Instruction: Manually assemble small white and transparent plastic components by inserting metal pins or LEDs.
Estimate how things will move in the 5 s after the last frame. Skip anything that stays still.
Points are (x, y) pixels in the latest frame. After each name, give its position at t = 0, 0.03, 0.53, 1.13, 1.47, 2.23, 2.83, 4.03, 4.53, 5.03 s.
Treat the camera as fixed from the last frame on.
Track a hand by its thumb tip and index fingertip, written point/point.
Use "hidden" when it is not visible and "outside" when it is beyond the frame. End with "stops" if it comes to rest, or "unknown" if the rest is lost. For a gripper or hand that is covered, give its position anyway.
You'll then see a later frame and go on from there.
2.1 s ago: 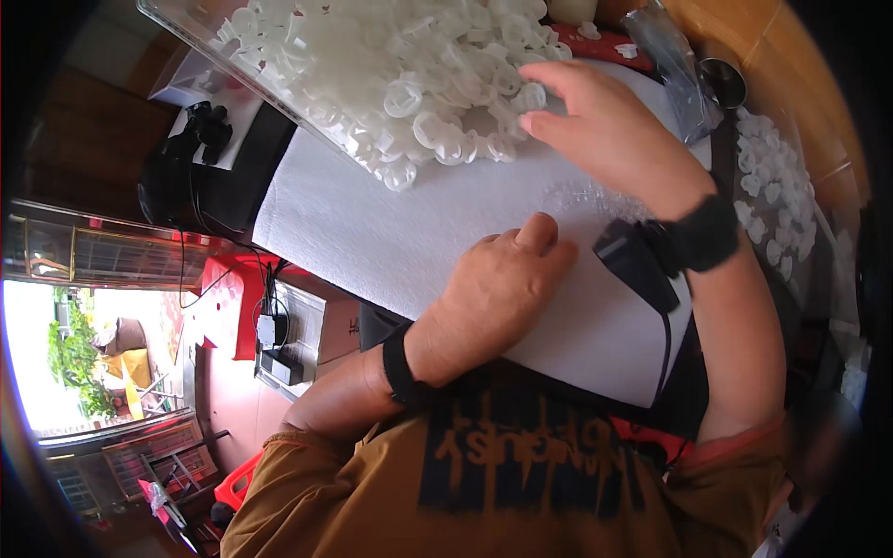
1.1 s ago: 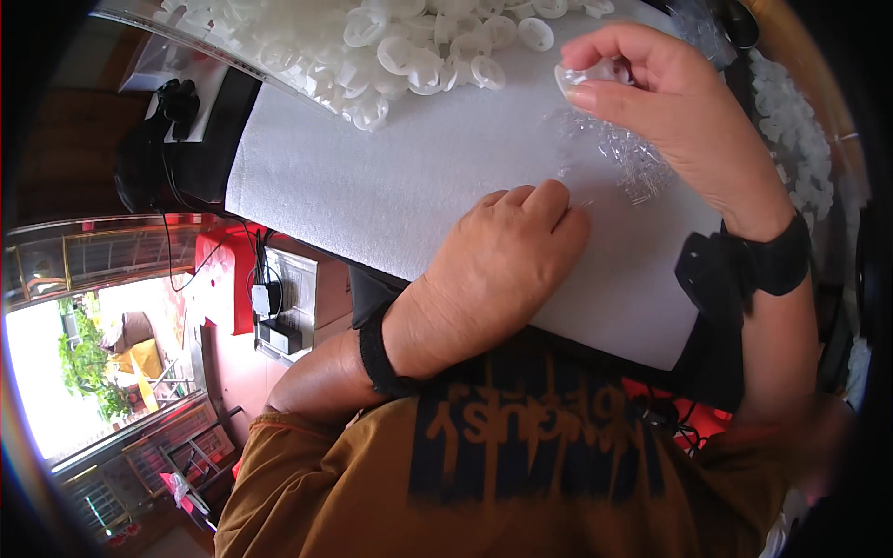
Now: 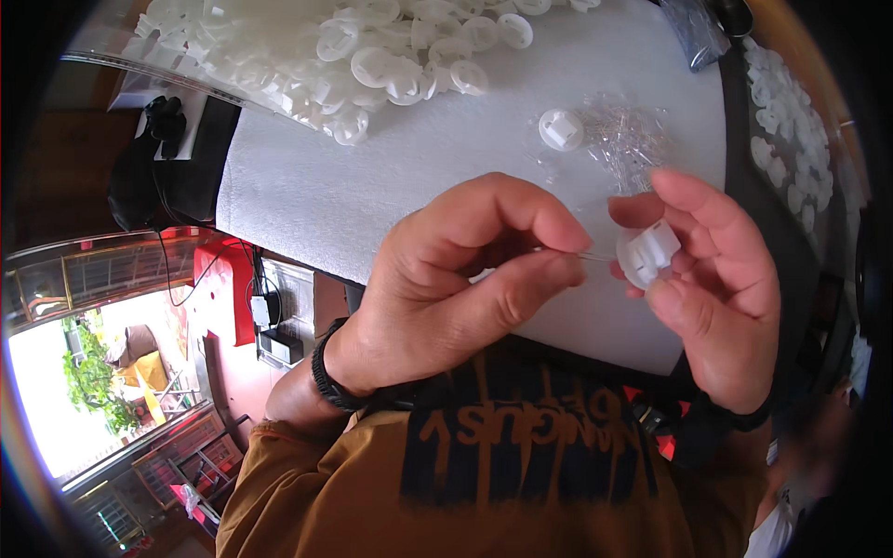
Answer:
white round plastic base: (647, 254) (648, 257) (645, 249) (662, 239) (664, 244) (656, 257) (656, 264) (650, 272) (639, 275) (635, 275)
clear LED with metal legs: (592, 257) (598, 258) (625, 240) (649, 253) (643, 255) (633, 266) (633, 278) (622, 287) hidden hidden
left hand: (555, 264)/(561, 237) (566, 268)/(570, 237) (600, 244)/(605, 221) (622, 258)/(626, 231) (611, 263)/(617, 234) (599, 280)/(617, 246) (601, 292)/(617, 257) (587, 303)/(598, 285) (575, 294)/(587, 279) (585, 297)/(601, 279)
right hand: (666, 290)/(645, 170) (664, 305)/(651, 181) (693, 274)/(672, 176) (696, 291)/(667, 179) (677, 285)/(662, 176) (674, 309)/(659, 190) (673, 320)/(655, 194) (649, 309)/(655, 234) (642, 307)/(639, 244) (636, 304)/(637, 237)

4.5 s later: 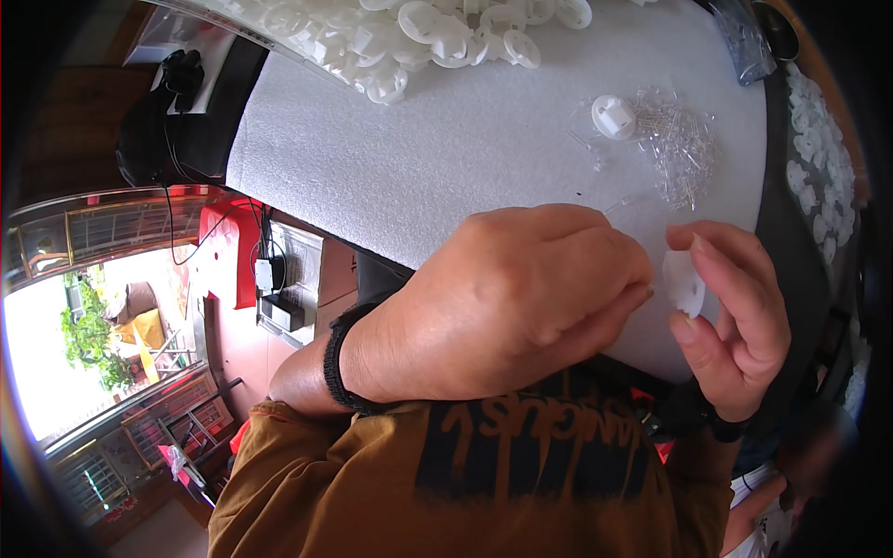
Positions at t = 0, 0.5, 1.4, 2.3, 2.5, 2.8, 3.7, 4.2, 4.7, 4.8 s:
white round plastic base: (684, 280) (681, 280) (663, 285) (679, 284) (733, 271) (825, 283) hidden hidden hidden hidden
white round plastic base: (614, 117) (614, 117) (614, 117) (614, 117) (612, 117) (609, 118) (577, 216) (629, 301) (638, 334) (634, 332)
clear LED with metal legs: hidden hidden hidden (651, 291) (708, 263) (807, 264) hidden hidden hidden hidden
left hand: (616, 292)/(634, 277) (625, 296)/(648, 279) (610, 301)/(623, 286) (625, 301)/(624, 278) (624, 148)/(624, 123) (604, 135)/(598, 101) (564, 243)/(566, 192) (606, 330)/(599, 280) (608, 318)/(594, 279) (574, 243)/(575, 222)
right hand: (679, 314)/(690, 248) (674, 310)/(690, 241) (654, 334)/(676, 247) (662, 350)/(682, 245) (720, 331)/(744, 207) (804, 333)/(852, 250) unknown

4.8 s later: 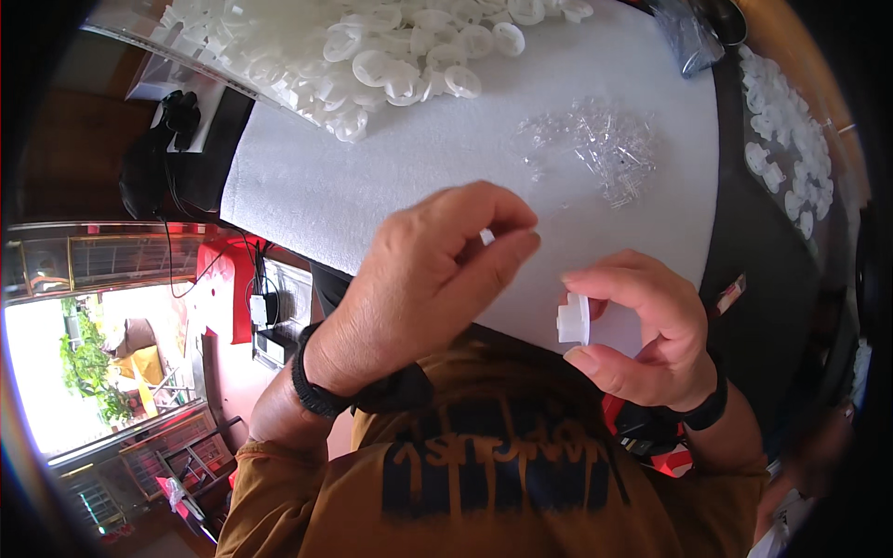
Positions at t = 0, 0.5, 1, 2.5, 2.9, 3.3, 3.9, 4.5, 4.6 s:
white round plastic base: (573, 319) (583, 313) (635, 257) (624, 236) (621, 246) (628, 247) (624, 251) stops
clear LED with metal legs: hidden (550, 208) hidden (603, 238) (599, 243) (603, 248) (604, 253) (606, 261) (606, 262)
left hand: (513, 246)/(514, 227) (517, 217)/(538, 188) (538, 227)/(566, 194) (572, 224)/(588, 226) (570, 240)/(580, 230) (575, 267)/(576, 243) (572, 273)/(578, 248) (569, 283)/(580, 261) (568, 283)/(580, 261)
right hand: (575, 348)/(575, 277) (592, 357)/(574, 284) (646, 304)/(622, 216) (644, 278)/(641, 206) (657, 273)/(642, 202) (646, 301)/(651, 213) (637, 306)/(650, 227) (640, 308)/(653, 235) (639, 309)/(652, 235)

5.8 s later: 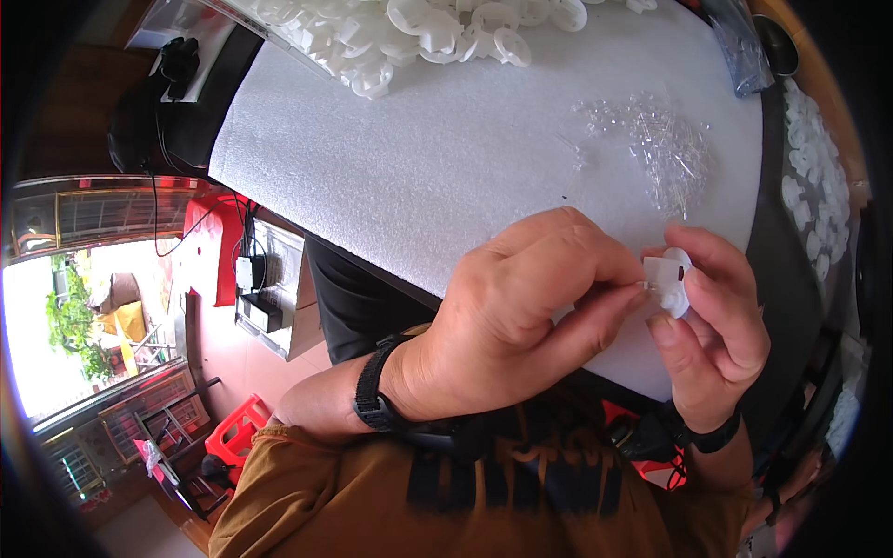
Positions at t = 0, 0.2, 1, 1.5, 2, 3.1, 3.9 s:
white round plastic base: (568, 13) (568, 13) (568, 13) (568, 13) (568, 13) (699, 272) (708, 291)
clear LED with metal legs: hidden hidden hidden hidden hidden (568, 173) (579, 254)
left hand: (622, 301)/(628, 275) (620, 304)/(631, 280) (601, 294)/(614, 276) (599, 301)/(613, 277) (528, 258)/(533, 236) (560, 183)/(549, 160) (564, 246)/(589, 231)
right hand: (656, 326)/(685, 283) (648, 333)/(675, 294) (643, 321)/(662, 273) (677, 317)/(704, 265) unknown

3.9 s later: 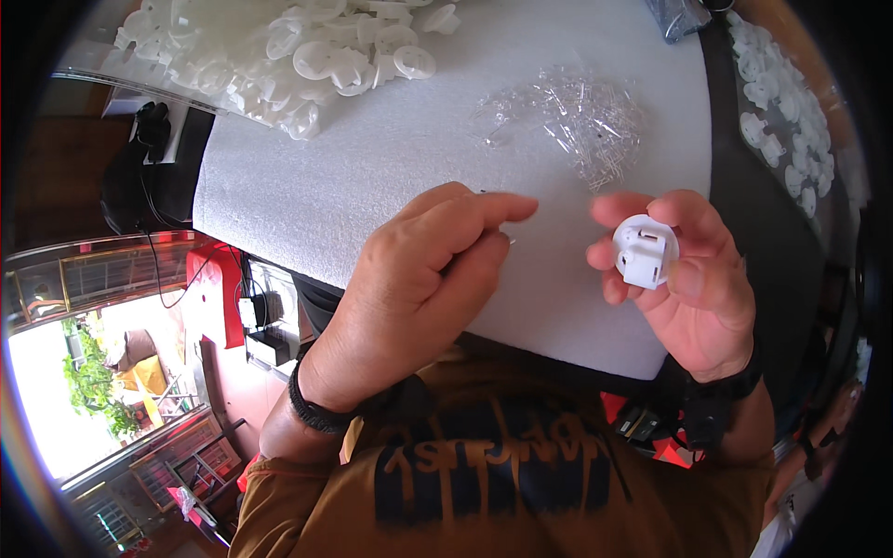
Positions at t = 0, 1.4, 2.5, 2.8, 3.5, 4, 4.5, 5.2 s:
white round plastic base: (645, 251) (634, 253) (633, 250) (625, 261) (634, 260) (632, 260) (635, 250) (618, 263)
clear LED with metal legs: (508, 241) (604, 272) (605, 241) (600, 255) (618, 276) (621, 273) (615, 264) (621, 284)
left hand: (489, 237)/(514, 217) (581, 257)/(579, 246) (573, 232)/(590, 230) (570, 238)/(583, 238) (587, 286)/(574, 278) (592, 279)/(577, 271) (589, 285)/(578, 264) (590, 292)/(577, 276)
right hand: (678, 267)/(645, 191) (677, 273)/(634, 185) (661, 293)/(655, 211) (672, 293)/(645, 216) (670, 298)/(651, 202) (666, 301)/(649, 206) (640, 298)/(656, 230) (629, 309)/(634, 247)

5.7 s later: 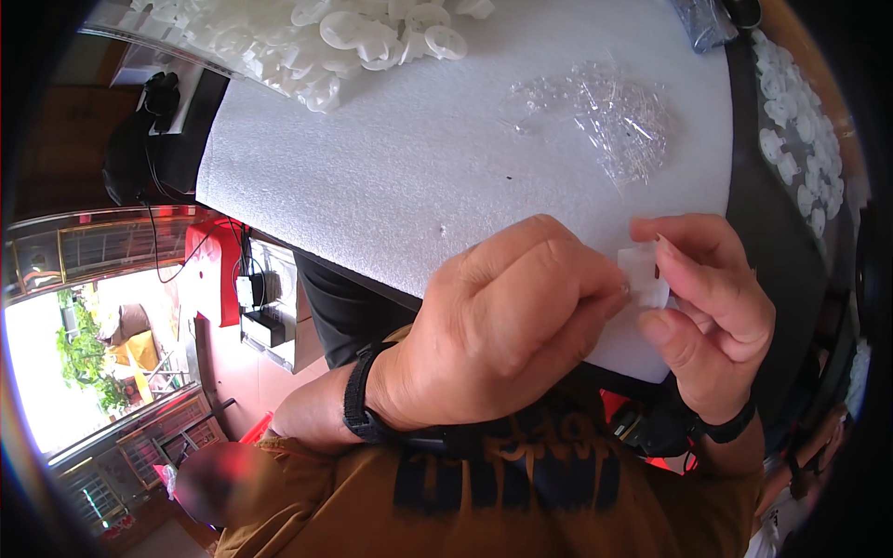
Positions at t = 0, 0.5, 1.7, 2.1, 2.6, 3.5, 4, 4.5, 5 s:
white round plastic base: (474, 6) (474, 6) outside (561, 55) (659, 253) (671, 245) (684, 240) (681, 245) (675, 248)
left hand: (594, 293)/(602, 271) (590, 298)/(597, 276) (491, 37)/(488, 22) (512, 97)/(531, 83) (592, 284)/(613, 264) (499, 138)/(513, 126) (495, 153)/(513, 134) (527, 207)/(554, 195) (553, 245)/(564, 218)
right hand: (647, 339)/(655, 259) (644, 337)/(656, 253) (692, 234)/(696, 178) (687, 255)/(675, 210) (688, 268)/(642, 216) (698, 267)/(654, 203) (712, 240)/(666, 188) (714, 251)/(659, 193) (707, 252)/(658, 199)

